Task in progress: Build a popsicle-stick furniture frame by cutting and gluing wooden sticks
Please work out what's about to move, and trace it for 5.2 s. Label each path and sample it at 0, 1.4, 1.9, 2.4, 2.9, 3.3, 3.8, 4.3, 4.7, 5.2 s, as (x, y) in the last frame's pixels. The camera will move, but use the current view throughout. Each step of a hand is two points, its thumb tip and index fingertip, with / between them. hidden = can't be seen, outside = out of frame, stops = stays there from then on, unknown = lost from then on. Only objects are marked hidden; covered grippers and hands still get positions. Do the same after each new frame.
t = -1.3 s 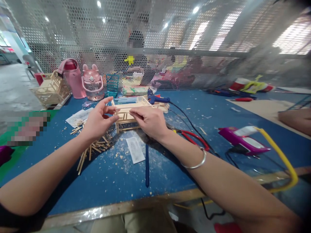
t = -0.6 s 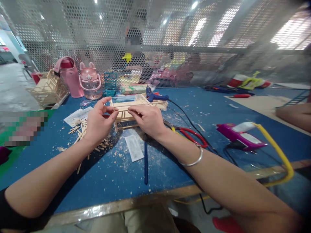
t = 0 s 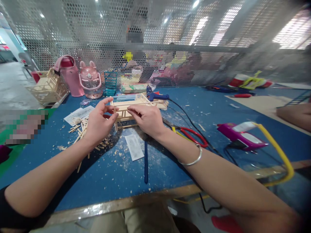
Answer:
short wooden stick: (122, 110) (121, 114) (122, 125) (119, 127) (123, 131) (124, 137) (126, 145) (126, 145) (128, 146) (128, 136)
blue-handled cutting pliers: (146, 153) (146, 153) (146, 153) (150, 139) (151, 138) (149, 129) (158, 136) (165, 137) (155, 177) (155, 177)
left hand: (118, 114)/(114, 99) (121, 115)/(123, 113) (121, 127)/(127, 132) (124, 128)/(124, 131) (127, 133)/(128, 137) (131, 142)/(125, 149) (137, 155)/(124, 154) (137, 153)/(124, 155) (138, 154)/(125, 157) (129, 137)/(132, 145)
right hand: (129, 111)/(125, 110) (123, 120)/(123, 123) (121, 128)/(126, 138) (154, 142)/(163, 151) (166, 147)/(168, 149) (166, 139)/(165, 139) (166, 169)/(154, 138) (169, 143)/(162, 130) (178, 133)/(176, 132) (193, 142)/(183, 128)

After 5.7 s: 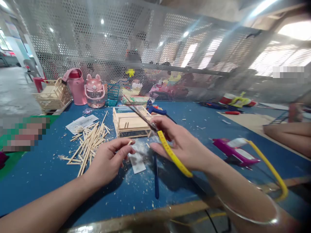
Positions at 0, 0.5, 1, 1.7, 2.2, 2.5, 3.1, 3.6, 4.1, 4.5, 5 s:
scissors with yellow and red handles: (157, 131) (143, 144) (142, 146) (143, 147) (142, 149) (144, 149) (191, 170) (189, 146) (145, 149) (146, 151) (146, 152)
left hand: (130, 145)/(135, 144) (125, 141)/(130, 142) (123, 144)/(130, 142) (121, 147)/(131, 143) (125, 146)/(133, 145) (126, 146)/(131, 151) (130, 147)/(133, 150) (132, 149)/(135, 151) (120, 147)/(132, 146) (120, 149)/(134, 145) (121, 149)/(134, 149)
right hand: (151, 145)/(147, 127) (132, 163)/(132, 138) (132, 168)/(131, 138) (132, 171)/(130, 139) (131, 169)/(130, 141) (133, 165)/(131, 145) (181, 170)/(183, 160) (171, 150)/(175, 138) (133, 175)/(134, 143) (132, 176)/(133, 143) (132, 178)/(133, 143)

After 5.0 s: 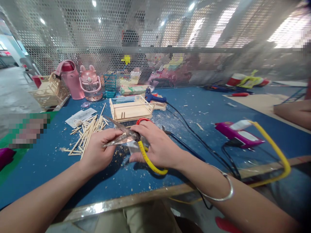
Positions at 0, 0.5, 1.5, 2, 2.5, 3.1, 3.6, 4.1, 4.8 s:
short wooden stick: (124, 135) (124, 135) (125, 137) (125, 137) (122, 136) (124, 136) (122, 133) (120, 129) (124, 132)
scissors with yellow and red handles: (138, 138) (138, 139) (139, 140) (139, 140) (138, 139) (138, 140) (139, 139) (145, 129) (137, 134)
left hand: (116, 138)/(130, 137) (117, 139)/(129, 138) (119, 140)/(131, 139) (119, 141)/(128, 146) (121, 137)/(127, 144) (120, 139)/(130, 141) (121, 137)/(126, 145) (123, 131)/(124, 137) (123, 133)/(126, 131)
right hand: (128, 164)/(129, 132) (127, 163)/(128, 132) (129, 166)/(127, 133) (129, 162)/(130, 135) (129, 164)/(129, 133) (129, 168)/(127, 134) (129, 163)/(129, 134) (131, 145)/(133, 122) (127, 157)/(130, 128)

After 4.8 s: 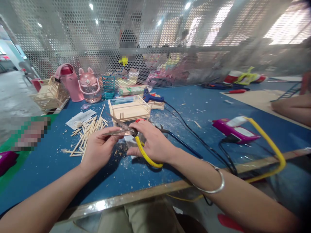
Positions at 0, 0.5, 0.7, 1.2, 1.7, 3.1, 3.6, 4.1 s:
short wooden stick: (122, 132) (122, 133) (122, 133) (123, 134) (123, 135) hidden (124, 136) (131, 135)
scissors with yellow and red handles: (135, 134) (135, 136) (135, 136) (135, 137) (135, 138) (134, 138) (139, 133) (143, 132)
left hand: (121, 132)/(124, 131) (116, 138)/(124, 133) (116, 138)/(125, 134) (116, 138)/(128, 134) (118, 138)/(128, 136) (123, 137)/(126, 139) (128, 137)/(124, 138) (132, 143)/(132, 140)
right hand: (126, 156)/(128, 128) (125, 159)/(127, 129) (125, 160)/(127, 130) (126, 162)/(127, 131) (127, 165)/(126, 132) (125, 153)/(127, 136) (128, 144)/(127, 134) (133, 141)/(130, 134)

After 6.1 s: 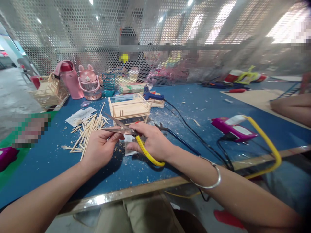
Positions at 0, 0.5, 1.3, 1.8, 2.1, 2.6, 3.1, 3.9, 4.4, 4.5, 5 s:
short wooden stick: (121, 133) (125, 133) (131, 135) (126, 131) (129, 130) (126, 135) hidden hidden hidden hidden (127, 138)
scissors with yellow and red handles: (136, 135) (137, 134) (146, 118) (186, 134) (169, 132) stops
small white paper strip: (130, 144) (130, 144) (130, 144) (130, 144) (130, 144) (130, 144) (130, 146) (128, 148) (128, 152) (130, 150) (131, 146)
left hand: (122, 131)/(127, 136) (123, 132)/(125, 139) (129, 138)/(131, 132) (126, 133)/(128, 133) (130, 133)/(128, 122) (124, 141)/(127, 122) (128, 149)/(127, 126) (127, 147)/(127, 126) (126, 147)/(129, 127) (127, 148)/(128, 125) (129, 140)/(127, 142)
right hand: (125, 148)/(126, 131) (127, 143)/(127, 134) (135, 128)/(136, 122) (188, 139)/(186, 132) (156, 130)/(152, 128) (136, 136)/(133, 136) (134, 145)/(134, 148) (127, 144)/(130, 146) (125, 144)/(129, 146) (126, 142)/(129, 143) (130, 135)/(129, 138)

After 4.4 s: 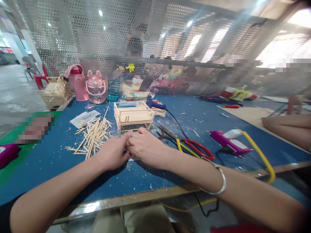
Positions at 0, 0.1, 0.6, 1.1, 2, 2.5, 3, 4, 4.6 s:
short wooden stick: hidden hidden (131, 143) hidden hidden hidden hidden (133, 144) (131, 132)
small white paper strip: (131, 157) (133, 156) (135, 152) (135, 151) (134, 152) (134, 153) (134, 153) (136, 149) (136, 149)
left hand: (129, 152)/(133, 132) (130, 153)/(132, 131) (133, 146)/(131, 147) (134, 153)/(130, 127) (132, 153)/(129, 127) (132, 152)/(129, 127) (133, 155)/(130, 128) (135, 146)/(132, 150) (128, 135)/(128, 140)
right hand: (129, 149)/(132, 151) (130, 147)/(132, 148) (134, 141)/(133, 143) (133, 141)/(134, 142) (130, 143)/(131, 145) (130, 145)/(130, 147) (131, 148)/(132, 149) (133, 139)/(138, 147) (136, 132)/(134, 134)

